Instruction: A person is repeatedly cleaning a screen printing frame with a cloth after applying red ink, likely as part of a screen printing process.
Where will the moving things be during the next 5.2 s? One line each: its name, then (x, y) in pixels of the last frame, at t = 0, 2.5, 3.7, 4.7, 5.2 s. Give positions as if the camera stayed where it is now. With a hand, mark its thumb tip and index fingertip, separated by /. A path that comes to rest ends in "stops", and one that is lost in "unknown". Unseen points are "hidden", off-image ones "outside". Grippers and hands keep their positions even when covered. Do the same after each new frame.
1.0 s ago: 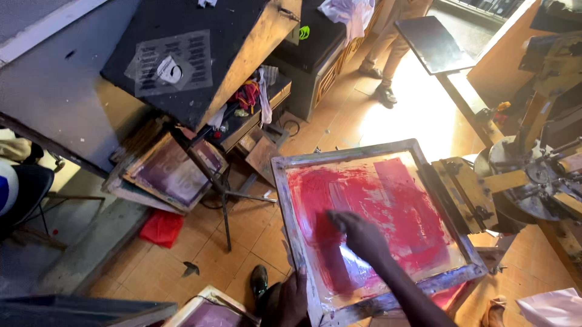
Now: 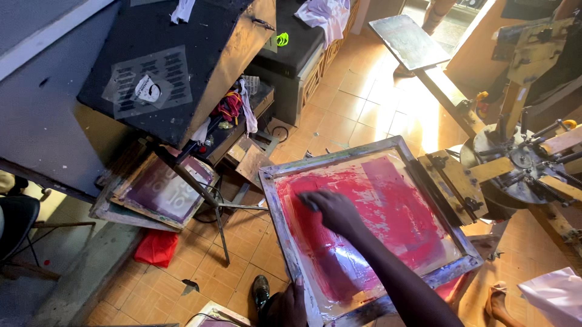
screen printing frame with red ink: (366, 227) (387, 192) (383, 181) (365, 224) (358, 231)
ink-stained squeegee: (307, 203) (476, 166) stops
white T-shirt: hidden (302, 223) (405, 57) stops
yellow rotary printing press carousel: (509, 165) (511, 141) (517, 162) stops
left hand: (300, 277)/(304, 287) (287, 240)/(291, 261) (318, 290)/(314, 303) (286, 232)/(286, 223) (284, 256)/(287, 263)
right hand: (325, 205)/(305, 193) outside/(378, 308) (367, 318)/(365, 303) (311, 320)/(305, 308) (310, 313)/(314, 313)

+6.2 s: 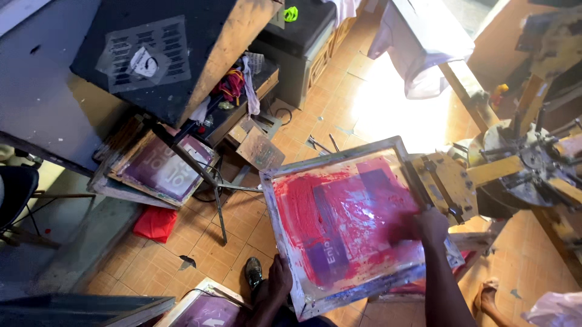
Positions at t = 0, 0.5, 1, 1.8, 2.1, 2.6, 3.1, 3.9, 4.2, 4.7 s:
ink-stained squeegee: (405, 227) (301, 194) (272, 227) (298, 241) (274, 194) (293, 234) (293, 226) (284, 234) (295, 216) (285, 196)
left hand: (284, 255)/(284, 253) (286, 255)/(288, 254) (286, 261)/(285, 254) (286, 257)/(283, 247) (286, 253)/(285, 248) (285, 252)/(286, 255) (284, 258)/(282, 247) (283, 253)/(283, 251) (281, 256)/(284, 264) (291, 278)/(289, 268)
right hand: (414, 215)/(422, 217) (296, 188)/(315, 186) (295, 223)/(291, 229) (325, 231)/(312, 231) (288, 192)/(288, 192) (316, 228)/(302, 229) (312, 220)/(301, 220) (293, 228)/(289, 231) (319, 210)/(305, 210) (290, 194)/(291, 193)

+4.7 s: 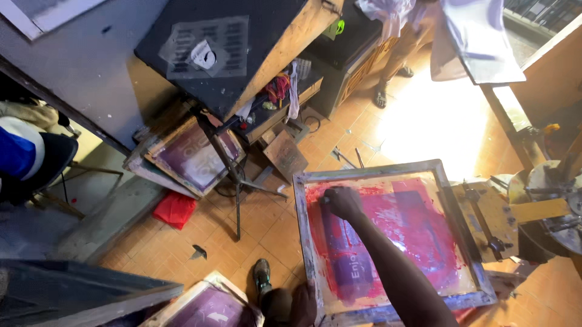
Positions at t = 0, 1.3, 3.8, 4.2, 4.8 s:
screen printing frame with red ink: (387, 243) (394, 240) hidden (445, 204) (451, 208)
ink-stained squeegee: (325, 200) (361, 261) (544, 219) stops
white T-shirt: hidden hidden (337, 190) (501, 86) (501, 86)
yellow rotary printing press carousel: (559, 204) (559, 204) outside outside outside
left hand: (313, 285)/(312, 274) (317, 291)/(316, 291) (301, 209)/(308, 228) (312, 212)/(315, 231) (325, 266)/(321, 282)
right hand: (326, 199)/(327, 198) (347, 257)/(341, 247) unknown

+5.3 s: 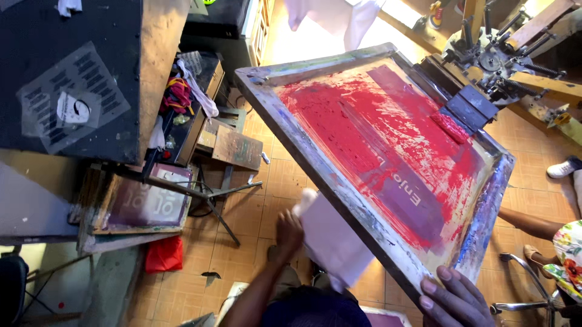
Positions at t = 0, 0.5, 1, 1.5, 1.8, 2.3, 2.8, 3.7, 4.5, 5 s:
screen printing frame with red ink: (387, 159) (365, 181) (352, 182) (349, 187) (354, 186) (354, 187) (356, 182) (355, 183) stops
ink-stained squeegee: (464, 114) (464, 114) (464, 114) (411, 165) (384, 203) (402, 180) (290, 182) (276, 193) (270, 201) (278, 191)
white T-shirt: (332, 238) (317, 261) hidden hidden hidden hidden hidden hidden hidden hidden
yellow rotary printing press carousel: (491, 62) (480, 66) stops
left hand: (300, 216)/(291, 209) (286, 206)/(275, 193) (298, 241)/(304, 245) (298, 242)/(303, 244) stops
right hand: (423, 311)/(423, 296) (352, 307)/(352, 302) (333, 292)/(332, 286) (388, 156)/(410, 157) (381, 189)/(380, 183) (395, 159)/(407, 159) (289, 166)/(296, 159) (294, 173)/(292, 175) (283, 187)/(286, 188) (296, 176)/(291, 175)

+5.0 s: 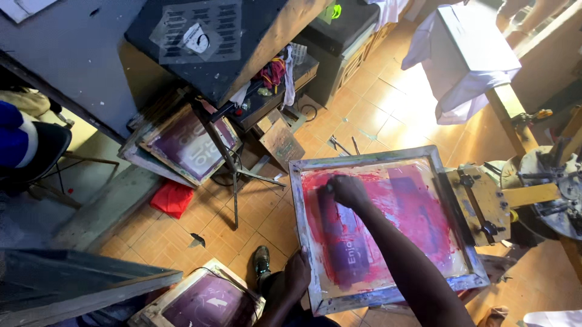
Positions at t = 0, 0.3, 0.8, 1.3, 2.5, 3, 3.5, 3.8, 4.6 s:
screen printing frame with red ink: (382, 227) (381, 228) (385, 231) (380, 229) (391, 231) (386, 229) (395, 227) (438, 217) hidden
ink-stained squeegee: (327, 191) (332, 223) (323, 191) (332, 210) (345, 184) (462, 229) outside stops
white T-shirt: hidden hidden hidden hidden hidden hidden hidden (334, 228) (332, 208)
yellow rotary printing press carousel: (557, 189) (557, 189) (557, 189) (557, 189) (557, 189) (557, 189) (557, 189) outside (580, 187)
left hand: (304, 248)/(307, 255) (304, 248)/(307, 256) (307, 253)/(306, 259) (302, 259)/(306, 266) (316, 274)/(315, 267) (314, 271)/(311, 274) (310, 259)/(317, 287) (334, 276)/(335, 287) (312, 236)/(310, 235)
right hand: (335, 193)/(331, 191) (338, 219)/(329, 215) (322, 194)/(322, 194) (340, 207)/(333, 208) (339, 186)/(331, 177) (441, 223)/(441, 212) (372, 268)/(361, 288) (376, 324)/(374, 324) unknown

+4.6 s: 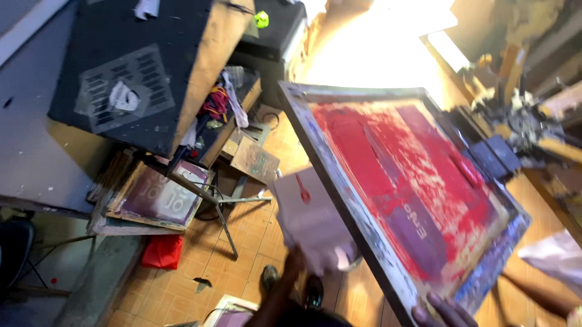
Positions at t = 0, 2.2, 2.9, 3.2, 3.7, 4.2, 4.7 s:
ink-stained squeegee: (485, 161) (485, 161) (485, 161) (418, 195) (357, 210) (290, 192) (313, 214)
white T-shirt: (309, 218) (395, 26) stops
left hand: (304, 247)/(302, 246) (288, 213)/(281, 204) (297, 253)/(302, 259) stops

